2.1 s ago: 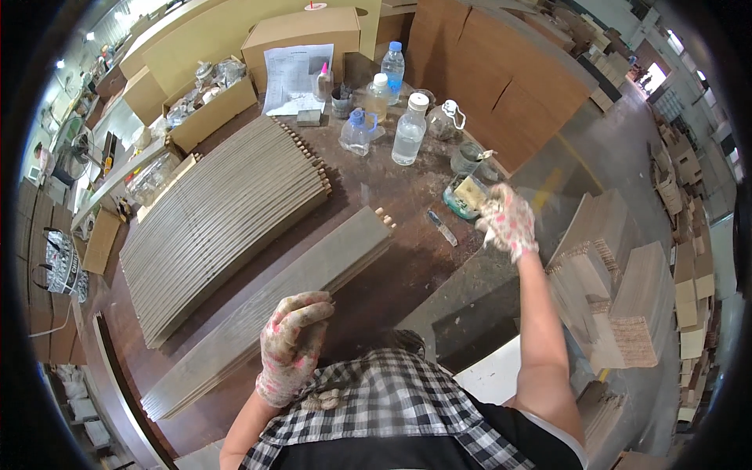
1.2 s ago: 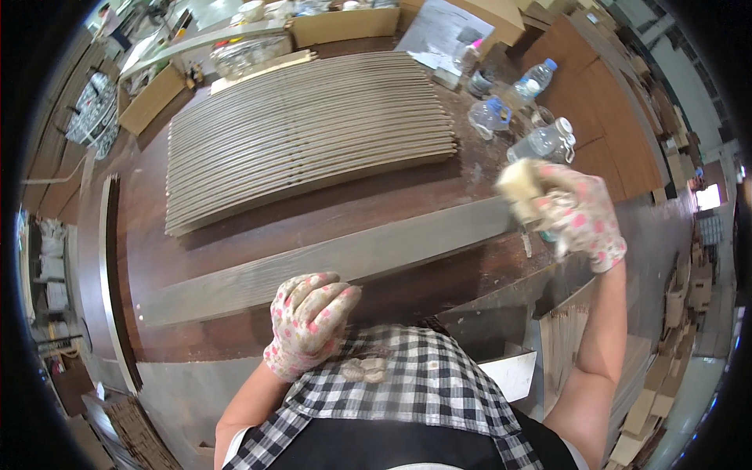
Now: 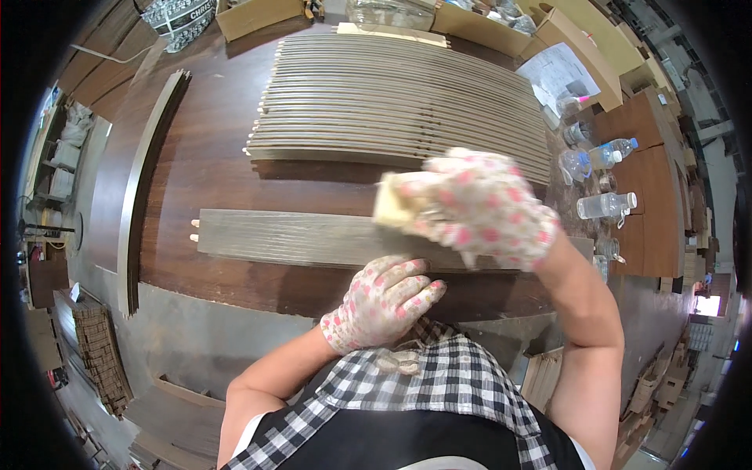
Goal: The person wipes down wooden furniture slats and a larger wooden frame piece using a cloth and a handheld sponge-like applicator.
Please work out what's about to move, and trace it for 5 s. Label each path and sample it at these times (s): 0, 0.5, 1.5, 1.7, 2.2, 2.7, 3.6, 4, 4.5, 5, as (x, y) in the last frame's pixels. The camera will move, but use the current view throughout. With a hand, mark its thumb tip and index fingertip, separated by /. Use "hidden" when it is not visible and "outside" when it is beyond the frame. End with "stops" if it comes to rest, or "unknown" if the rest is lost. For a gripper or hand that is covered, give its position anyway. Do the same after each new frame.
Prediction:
yellow sponge applicator: (396, 202) (385, 206) (303, 175) (212, 194) (486, 192) (200, 257) (562, 275) (491, 181) (592, 201) (604, 217)
stained white cloth: (437, 226) (427, 227) (351, 184) (231, 191) (531, 215) hidden hidden (510, 230) (587, 236) (581, 260)
grey wooden slat: (394, 241) (394, 241) (394, 241) (394, 241) (394, 241) (394, 241) (394, 241) (394, 241) (394, 241) (400, 222)
left hand: (424, 304)/(439, 288) (411, 310)/(431, 292) (398, 295)/(415, 275) (401, 296)/(418, 276) (390, 316)/(407, 301) (320, 333)/(329, 319) (373, 234)/(387, 208) (355, 209)/(361, 180) (397, 248)/(393, 203) (385, 260)/(421, 203)
right hand: (446, 227)/(432, 195) (433, 224)/(405, 189) (340, 195)/(307, 152) (246, 203)/(216, 178) (495, 212)/(498, 163) (220, 272)/(215, 259) (561, 295)/(570, 286) (513, 212)/(535, 188) (591, 217)/(612, 198) (599, 239)/(625, 221)

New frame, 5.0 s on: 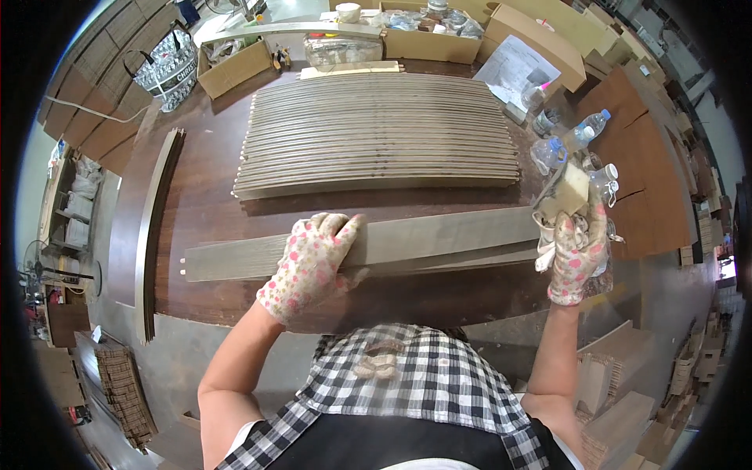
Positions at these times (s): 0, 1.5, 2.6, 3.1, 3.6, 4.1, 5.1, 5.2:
yellow sponge applicator: (565, 192) (490, 191) (492, 140) (399, 138) (364, 152) (362, 181) (206, 303) (209, 303)
stained white cloth: (549, 242) (497, 229) (492, 208) (397, 196) (365, 209) (366, 242) (217, 321) (219, 322)
grey wooden slat: (382, 241) (371, 252) (201, 267) (145, 234) (147, 228) (132, 247) (151, 241) (149, 242)
small stack of grey wooden slats: (149, 235) (149, 235) (149, 235) (149, 235) (149, 235) (149, 235) (167, 243) (166, 246)
left hand: (344, 268)/(362, 213) (371, 282)/(369, 265) (241, 270)/(230, 233) (153, 262)/(139, 256) (158, 269)/(140, 253) (176, 252)/(165, 243) (134, 330)/(140, 324) (128, 330)/(134, 324)
right hand: (563, 215)/(590, 190) (494, 214)/(524, 185) (498, 172)/(534, 135) (410, 174)/(422, 144) (358, 178)/(402, 135) (355, 210)/(393, 163) (206, 311)/(215, 287) (207, 311)/(216, 287)

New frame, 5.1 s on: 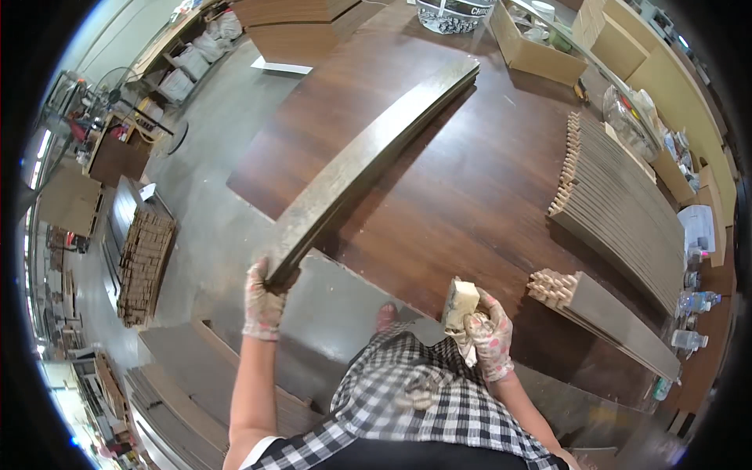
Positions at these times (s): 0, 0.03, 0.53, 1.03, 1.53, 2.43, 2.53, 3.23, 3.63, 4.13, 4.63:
yellow sponge applicator: (461, 304) (459, 304) (459, 320) (455, 305) (475, 296) (459, 324) (485, 346) (606, 389) (606, 370) (593, 381) (584, 382)
stained white cloth: (472, 335) (469, 335) (473, 346) (466, 335) (477, 331) (465, 357) (483, 383) (600, 421) (600, 402) (584, 416) (570, 423)
grey wooden slat: (355, 159) (352, 159) (315, 139) (381, 165) (389, 181) (387, 154) (401, 151) (406, 102) (410, 108) (421, 108) (374, 162)
small stack of grey wooden slats: (363, 172) (361, 173) (323, 159) (390, 175) (399, 188) (394, 164) (405, 161) (413, 118) (416, 123) (428, 121) (382, 172)
left hand: (260, 258)/(270, 252) (251, 254)/(262, 248) (184, 230)/(204, 230) (285, 283)/(296, 275) (305, 291)/(312, 278) (371, 200)/(351, 151) (420, 169)/(400, 118) (425, 111)/(401, 94) (426, 118)/(406, 90) (430, 119)/(417, 83) (357, 101)/(338, 87)
right hand: (467, 319)/(479, 291) (461, 316)/(475, 289) (468, 329)/(467, 309) (463, 320)/(469, 291) (487, 306)/(478, 281) (462, 342)/(476, 307) (479, 369)/(503, 334) (609, 414)/(610, 378) (609, 399)/(609, 360) (591, 414)/(602, 370) (582, 415)/(607, 366)

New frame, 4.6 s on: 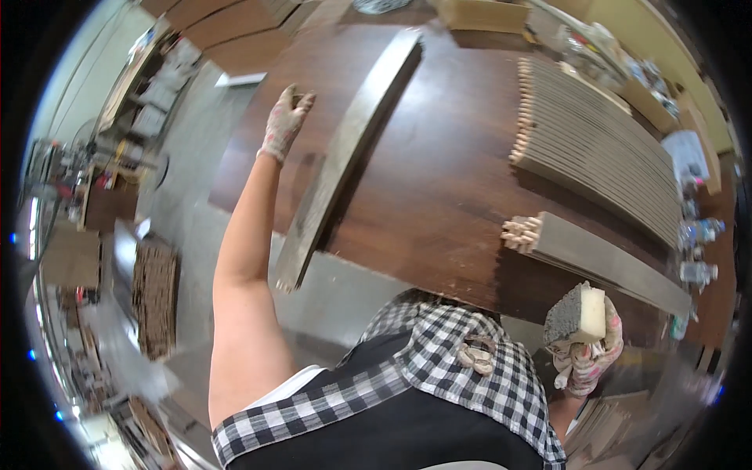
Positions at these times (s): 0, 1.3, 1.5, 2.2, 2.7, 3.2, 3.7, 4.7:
yellow sponge applicator: (578, 316) (498, 282) (496, 283) (482, 287) (586, 253) (554, 247) (655, 300) (702, 298)
stained white cloth: (572, 361) (532, 310) (529, 310) (521, 311) (596, 292) (553, 288) (648, 326) (695, 324)
grey wooden slat: (341, 147) (333, 155) (330, 155) (334, 154) (358, 131) stops
grey wooden slat: (620, 264) (620, 264) (620, 264) (620, 264) (620, 264) (620, 264) (620, 264) (638, 281)
small stack of grey wooden slats: (350, 154) (343, 164) (341, 164) (343, 162) (366, 137) stops
left hand: (311, 96)/(292, 87) (295, 282)/(266, 250) (285, 282)/(266, 248) (287, 277)/(269, 251) (404, 200)/(407, 175) (501, 206)/(510, 187) (548, 236)/(562, 227) (600, 277)/(622, 263)
right hand: (581, 349)/(601, 297) (507, 312)/(521, 261) (506, 314)/(513, 263) (496, 315)/(499, 271) (587, 279)/(606, 251) (552, 277)/(569, 266) (652, 316)/(665, 301) (698, 309)/(707, 298)

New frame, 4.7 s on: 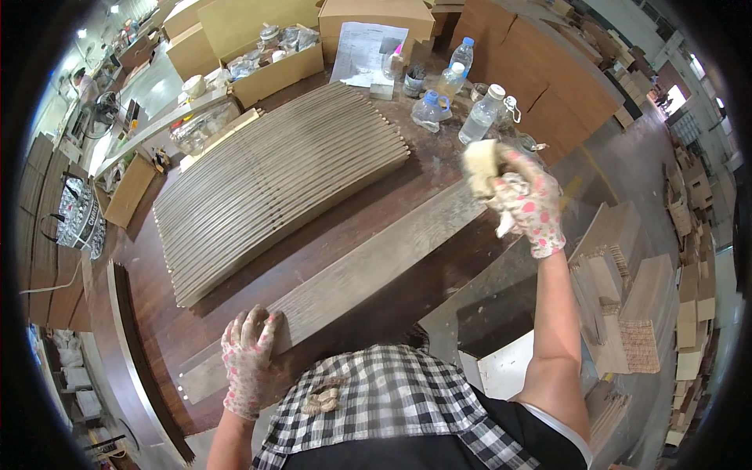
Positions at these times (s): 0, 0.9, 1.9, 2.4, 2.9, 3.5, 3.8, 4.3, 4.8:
yellow sponge applicator: (482, 166) (486, 181) (172, 377) (143, 330) (202, 309) (186, 321) (207, 320) (187, 393) (204, 392)
stained white cloth: (508, 202) (508, 199) (185, 372) (150, 323) (233, 350) (207, 350) (234, 349) (203, 398) (338, 343)
grey wooden slat: (347, 280) (346, 279) (272, 319) (260, 315) (128, 362) (138, 360) (136, 364) (130, 374) (130, 374)
left hand: (273, 346)/(274, 317) (279, 340)/(272, 317) (307, 329)/(313, 312) (291, 316)/(283, 306) (143, 386)/(126, 382) (154, 383)/(139, 383) (154, 388)/(137, 386) (172, 368)/(169, 362) (164, 372)/(154, 360)
right hand: (489, 186)/(493, 153) (496, 186)/(494, 164) (180, 371)/(172, 366) (149, 329)/(128, 308) (205, 320)/(197, 282) (181, 332)/(188, 297) (204, 338)/(209, 292) (203, 399)/(186, 382) (220, 393)/(205, 382)

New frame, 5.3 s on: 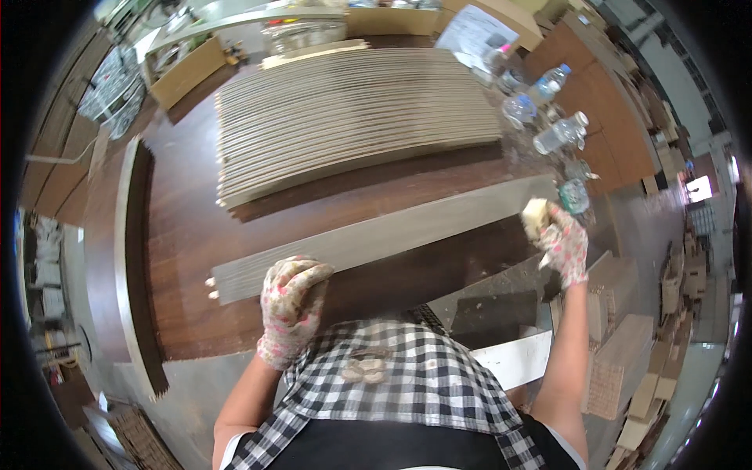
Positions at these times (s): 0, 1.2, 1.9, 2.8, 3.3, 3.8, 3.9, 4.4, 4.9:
yellow sponge applicator: (536, 217) (541, 175) (562, 179) (285, 217) (211, 277) (269, 63) (414, 48) (295, 190) (285, 196)
stained white cloth: (548, 244) (561, 205) (576, 198) (327, 213) (235, 267) (326, 94) (478, 123) (328, 232) (319, 225)
grey wooden slat: (382, 235) (423, 228) (432, 224) (342, 244) (357, 230) (296, 235) (212, 253) (119, 260) (126, 260)
left hand: (319, 282)/(325, 272) (379, 268)/(392, 223) (383, 267)/(396, 256) (397, 252)/(403, 226) (417, 242)/(415, 220) (320, 241)/(311, 202) (233, 258)/(200, 222) (131, 280)/(112, 273) (138, 282)/(119, 278)
right hand: (543, 228)/(548, 208) (549, 193)/(556, 166) (571, 183)/(571, 174) (324, 211)/(294, 178) (220, 258)/(219, 251) (305, 79)/(299, 20) (473, 61)/(428, 9) (307, 193)/(295, 172) (292, 196)/(284, 182)

